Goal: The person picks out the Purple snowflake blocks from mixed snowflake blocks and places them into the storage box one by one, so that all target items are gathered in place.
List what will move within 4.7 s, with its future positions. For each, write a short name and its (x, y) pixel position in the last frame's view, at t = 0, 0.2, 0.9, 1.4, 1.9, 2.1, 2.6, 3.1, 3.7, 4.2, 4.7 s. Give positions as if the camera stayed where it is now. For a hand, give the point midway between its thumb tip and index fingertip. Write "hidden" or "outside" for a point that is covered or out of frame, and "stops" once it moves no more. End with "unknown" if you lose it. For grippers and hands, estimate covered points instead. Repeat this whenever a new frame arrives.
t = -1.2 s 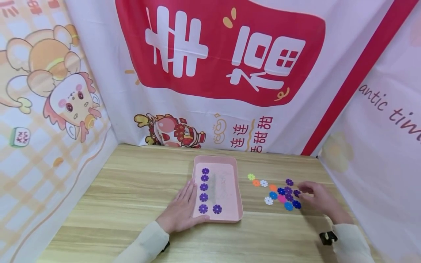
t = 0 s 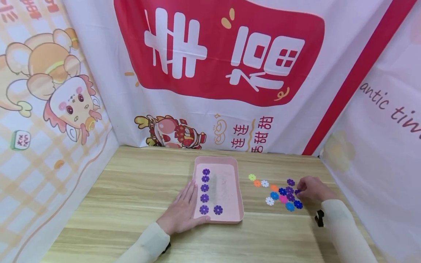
purple snowflake block: (298, 192) (298, 192) (284, 183) (251, 174) (226, 181) (221, 188) (217, 197) stops
right hand: (295, 193) (295, 193) (282, 180) (250, 171) (224, 178) (218, 184) (213, 192) (218, 189) (252, 176) (283, 176) (286, 182)

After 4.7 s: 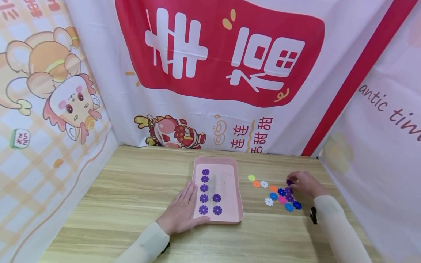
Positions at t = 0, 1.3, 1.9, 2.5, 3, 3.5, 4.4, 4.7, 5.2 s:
purple snowflake block: (290, 182) (288, 180) (263, 176) (232, 176) (217, 184) (216, 187) stops
right hand: (285, 183) (280, 182) (256, 178) (226, 177) (212, 185) (211, 188) (242, 174) (262, 176) (282, 187)

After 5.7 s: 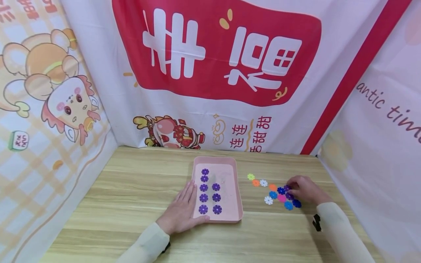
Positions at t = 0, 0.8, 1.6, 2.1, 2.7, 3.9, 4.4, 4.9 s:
purple snowflake block: (287, 188) (286, 185) (273, 175) (239, 165) (217, 176) stops
right hand: (283, 189) (283, 187) (271, 173) (238, 164) (215, 173) (241, 173) (277, 185) (284, 195)

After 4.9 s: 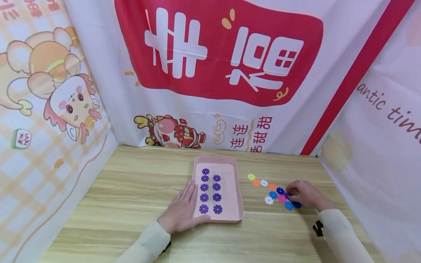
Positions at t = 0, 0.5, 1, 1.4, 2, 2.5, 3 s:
purple snowflake block: (288, 196) (288, 195) (288, 193) (267, 179) (228, 170) (217, 169) (217, 170)
right hand: (284, 195) (284, 195) (284, 190) (264, 176) (226, 167) (216, 167) (216, 167)

